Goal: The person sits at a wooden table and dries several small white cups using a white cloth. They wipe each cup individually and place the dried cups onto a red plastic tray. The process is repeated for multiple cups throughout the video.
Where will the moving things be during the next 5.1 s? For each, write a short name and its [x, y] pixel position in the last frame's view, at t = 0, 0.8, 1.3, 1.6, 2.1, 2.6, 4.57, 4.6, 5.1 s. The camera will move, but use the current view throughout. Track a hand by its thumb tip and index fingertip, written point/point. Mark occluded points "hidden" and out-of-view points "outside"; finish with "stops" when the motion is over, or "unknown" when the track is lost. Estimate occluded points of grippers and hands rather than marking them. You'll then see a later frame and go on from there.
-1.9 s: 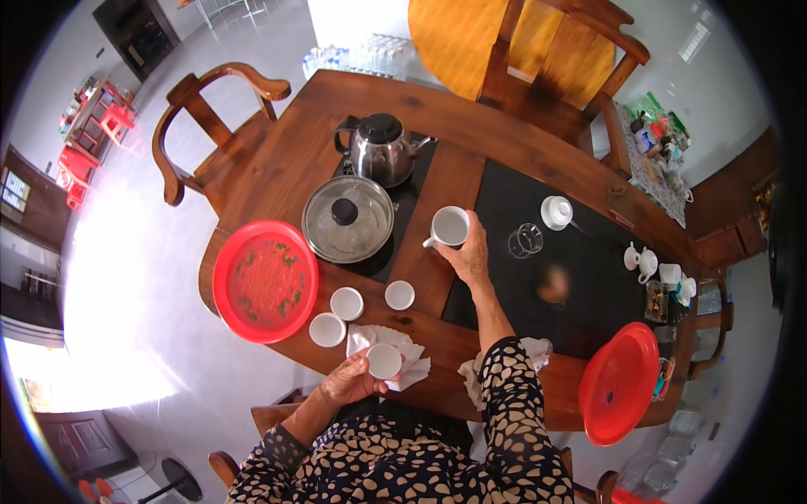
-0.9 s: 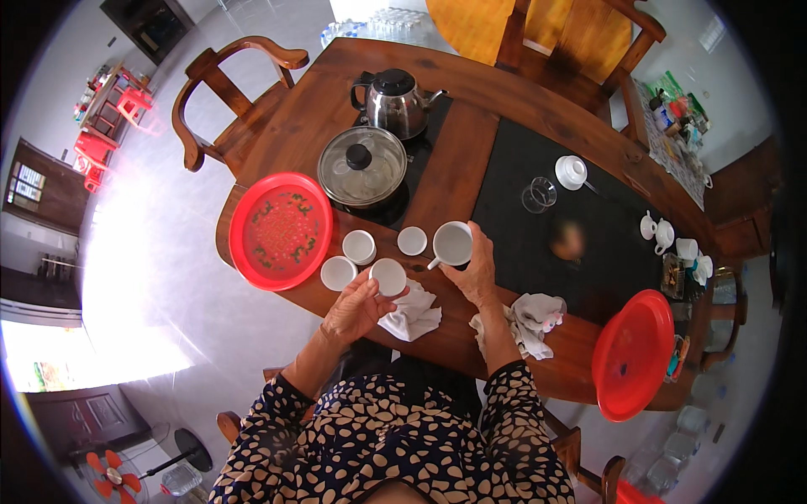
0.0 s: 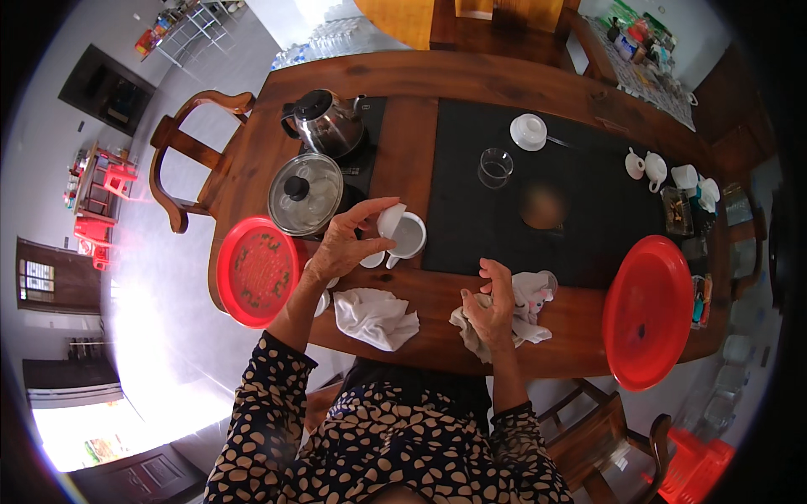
small white teacup: [391, 220] [359, 272] [351, 291] [340, 292] [331, 311] [318, 310] [313, 323] stops
white cloth: [375, 318] [375, 318] [375, 318] [372, 320] [301, 304] [294, 318] [282, 331] [284, 330] [285, 337]
beige rag: [469, 328] [468, 322] [449, 316] [444, 332] stops
left hand: [391, 249]/[396, 202] [337, 267]/[362, 263] [327, 285]/[356, 282] [313, 291]/[346, 273] [308, 306]/[332, 276] [308, 314]/[327, 282] [301, 338]/[321, 294] stops
right hand: [464, 294]/[482, 262] [469, 327]/[477, 313] [467, 304]/[475, 281] [381, 333]/[371, 313] [356, 316]/[327, 292] [338, 316]/[312, 300] [344, 322]/[316, 305] [344, 323]/[314, 308] [333, 326]/[311, 311]

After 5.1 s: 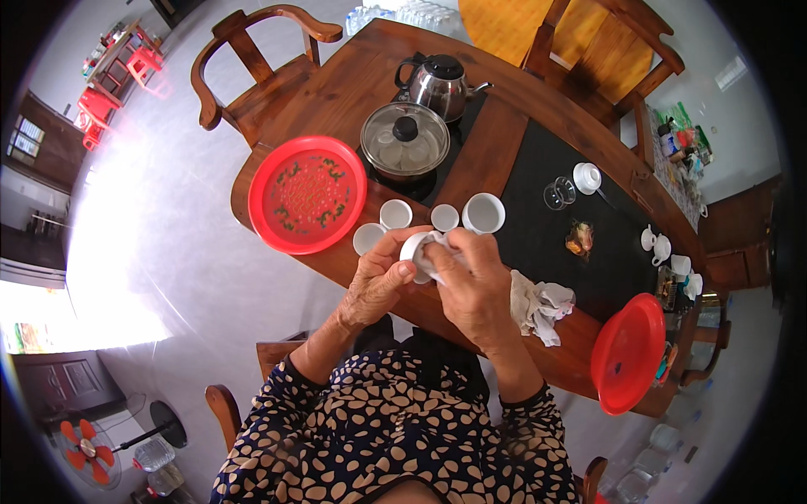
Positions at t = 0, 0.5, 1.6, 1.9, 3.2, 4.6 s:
small white teacup: [417, 255] [417, 251] [416, 265] [399, 252] hidden [418, 243]
white cloth: [434, 256] [434, 286] [435, 286] [452, 273] [390, 274] [443, 234]
left hand: [411, 264]/[428, 231] [417, 272]/[425, 228] [406, 279]/[421, 238] [378, 244]/[412, 226] [419, 255]/[429, 242] [412, 259]/[418, 253]
right hand: [436, 267]/[432, 243] [429, 272]/[423, 247] [424, 288]/[420, 263] [459, 277]/[458, 251] [412, 279]/[401, 251] [439, 237]/[446, 207]

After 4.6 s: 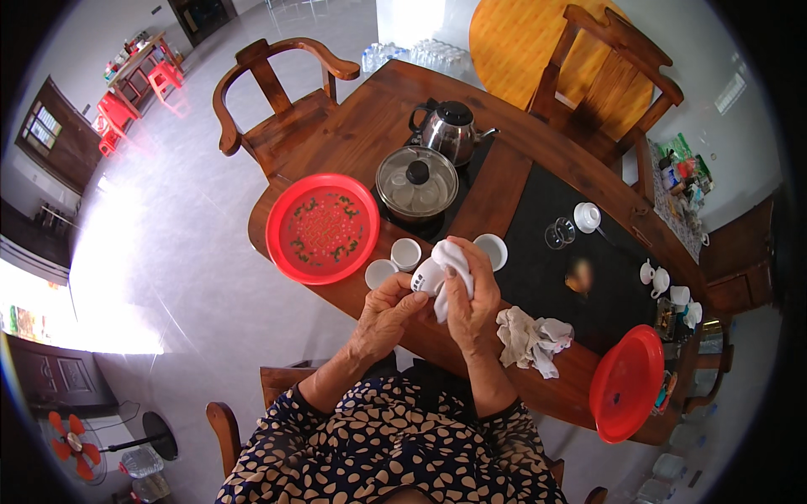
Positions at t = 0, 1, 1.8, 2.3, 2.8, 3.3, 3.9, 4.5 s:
white cloth: [450, 270] [435, 282] [427, 300] [437, 291] [443, 294] [420, 290] [428, 279] [431, 307]
left hand: [420, 293]/[426, 287] [409, 286]/[418, 282] [402, 277]/[413, 277] [404, 281]/[415, 278] [403, 283]/[412, 279] [418, 299]/[426, 291] [408, 288]/[415, 286] [405, 287]/[413, 286]
right hand: [446, 273]/[453, 246] [431, 285]/[433, 258] [419, 303]/[423, 289] [438, 285]/[442, 269] [441, 290]/[444, 266] [415, 296]/[416, 273] [434, 281]/[440, 252] [426, 317]/[423, 291]

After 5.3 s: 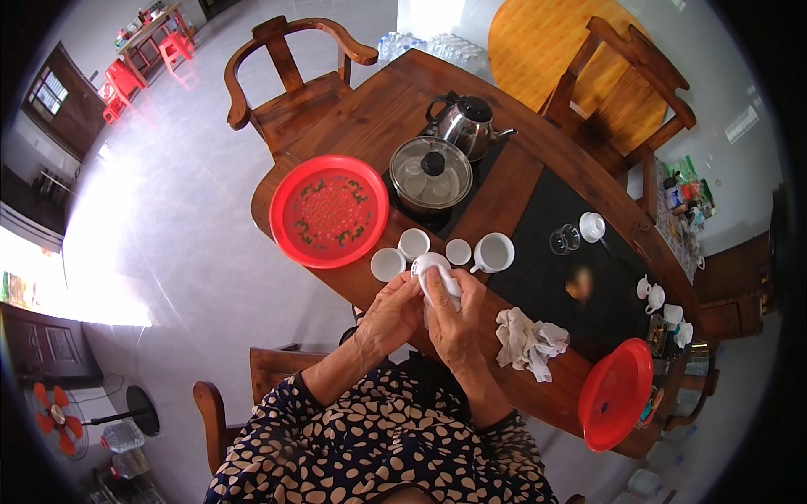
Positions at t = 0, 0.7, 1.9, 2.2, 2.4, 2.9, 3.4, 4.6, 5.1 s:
small white teacup: [429, 267] [442, 288] [350, 238] [335, 187] [326, 185] [318, 185] [311, 189] stops
small white teacup: [458, 252] [458, 252] [458, 252] [458, 252] [458, 252] [458, 252] [458, 252] [454, 257] [479, 277]
white cloth: [441, 287] [455, 327] [446, 324] [446, 324] [446, 324] [446, 324] [446, 324] [442, 308] [470, 322]
left hand: [412, 278]/[424, 275] [427, 293]/[435, 275] [354, 242]/[335, 223] [332, 234]/[316, 216] [342, 244]/[329, 229] [355, 250]/[345, 242] [361, 274]/[354, 270] [449, 271]/[450, 264] [470, 296]/[484, 281]
right hand: [428, 296]/[430, 271] [447, 296]/[445, 285] [355, 253]/[351, 215] [335, 202]/[338, 173] [327, 197]/[331, 171] [321, 198]/[324, 171] [336, 188]/[337, 160] [433, 321]/[444, 295] [495, 282]/[483, 266]

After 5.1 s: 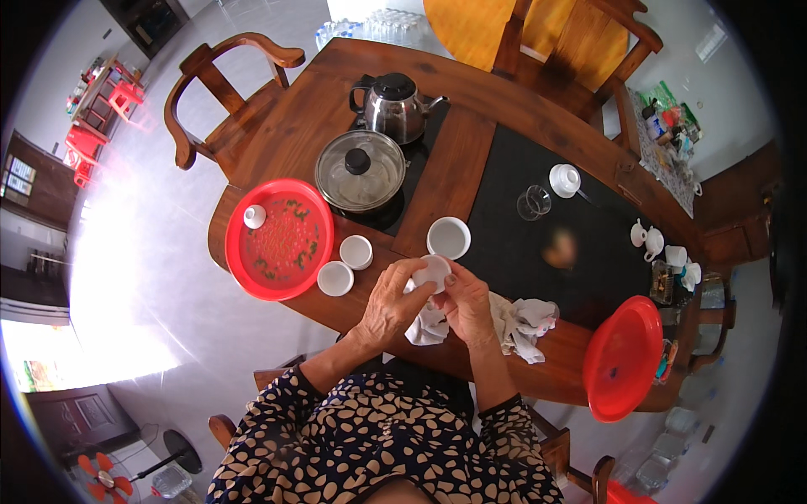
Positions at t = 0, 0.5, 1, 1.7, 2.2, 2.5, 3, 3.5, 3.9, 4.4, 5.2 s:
small white teacup: [431, 273] [477, 219] [479, 233] [389, 293] [387, 292] [401, 303] [391, 303] [401, 311] [397, 317] [399, 315] [386, 319]
white cloth: [427, 326] [426, 317] [428, 317] [416, 320] [418, 310] [427, 304] [416, 330] [431, 356] [423, 358] [419, 348] [414, 364]
left hand: [424, 297]/[434, 280] [424, 325]/[427, 306] [428, 325]/[424, 288] [402, 312]/[387, 273] [398, 311]/[392, 269] [411, 331]/[404, 278] [407, 330]/[397, 276] [414, 344]/[409, 285] [411, 348]/[404, 302] [410, 349]/[402, 299] [385, 339]/[397, 306]
right hand: [450, 277]/[436, 259] [478, 238]/[484, 202] [486, 243]/[488, 219] [417, 310]/[425, 288] [422, 311]/[431, 289] [432, 283]/[424, 267] [422, 321]/[408, 304] [426, 338]/[404, 322] [417, 331]/[402, 318] [420, 333]/[402, 313] [408, 350]/[385, 333]

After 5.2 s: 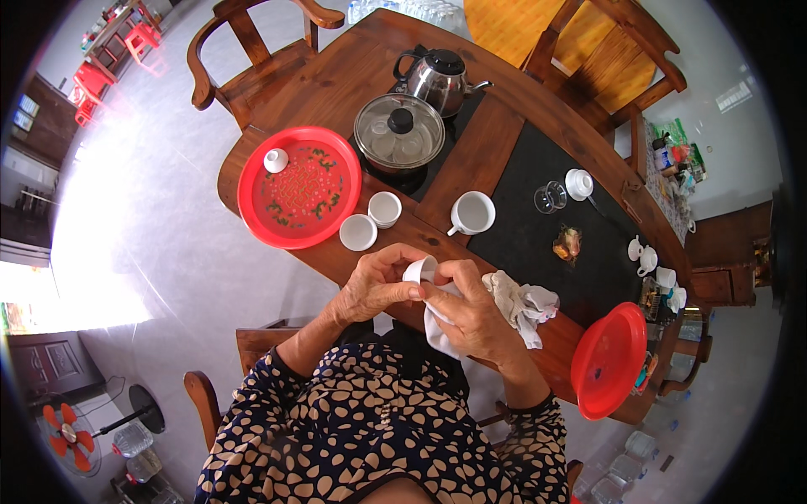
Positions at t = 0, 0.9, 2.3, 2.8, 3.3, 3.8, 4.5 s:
small white teacup: [420, 272] [418, 280] [417, 266] [414, 265] [419, 250] [428, 282] [411, 257]
white cloth: [440, 323] [444, 315] [427, 304] [423, 310] [420, 281] [453, 281] [425, 279]
left hand: [421, 290]/[429, 262] [408, 261]/[423, 277] [406, 257]/[427, 260] [410, 259]/[428, 250] [402, 242]/[424, 245] [415, 270]/[419, 276] [410, 265]/[423, 262]
right hand: [434, 308]/[419, 286] [436, 301]/[418, 281] [426, 290]/[415, 270] [427, 289]/[416, 262] [422, 289]/[425, 263] [462, 252]/[453, 247] [429, 271]/[437, 241]

